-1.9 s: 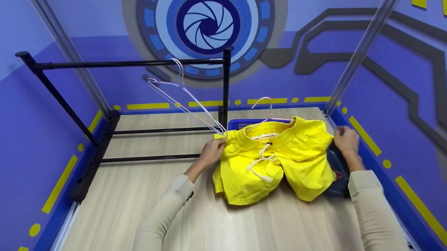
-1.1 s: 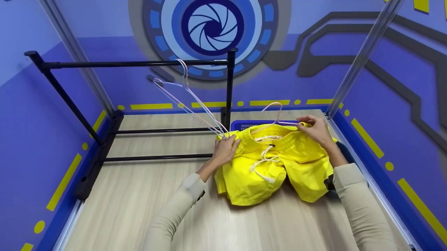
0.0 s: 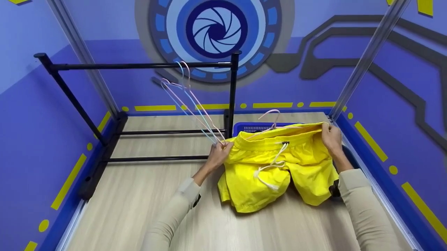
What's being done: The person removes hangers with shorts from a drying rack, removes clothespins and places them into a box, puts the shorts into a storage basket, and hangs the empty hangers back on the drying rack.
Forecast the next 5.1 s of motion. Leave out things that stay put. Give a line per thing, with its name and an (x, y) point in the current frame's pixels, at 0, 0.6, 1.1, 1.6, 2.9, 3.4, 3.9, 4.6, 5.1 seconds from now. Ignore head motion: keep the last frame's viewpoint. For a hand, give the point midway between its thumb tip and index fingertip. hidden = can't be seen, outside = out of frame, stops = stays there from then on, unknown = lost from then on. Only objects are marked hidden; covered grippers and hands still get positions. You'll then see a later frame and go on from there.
pink wire hanger: (274, 131) (269, 128) hidden hidden (330, 103) (300, 111) (282, 118) (230, 97) (203, 109)
left hand: (232, 150) (231, 150) (236, 151) (242, 154) (252, 156) (258, 154) (158, 66) (127, 73) (126, 76)

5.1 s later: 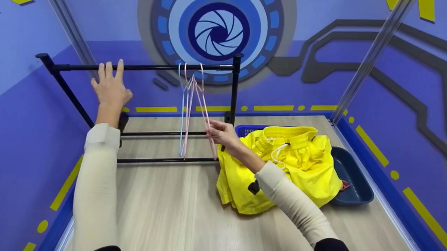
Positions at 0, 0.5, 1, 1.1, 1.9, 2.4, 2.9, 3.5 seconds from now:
yellow drawstring shorts: (281, 166) (281, 166) (281, 166) (281, 166) (278, 168) (279, 169) (287, 143) (311, 94)
pink wire hanger: (204, 112) (193, 108) (197, 111) stops
left hand: (127, 77) (128, 77) (127, 75) (128, 73) (262, 148) (259, 155) (255, 100) (275, 46)
right hand: (210, 127) (203, 137) (304, 129) (310, 133) (315, 157) (310, 156) (337, 99) (360, 37)

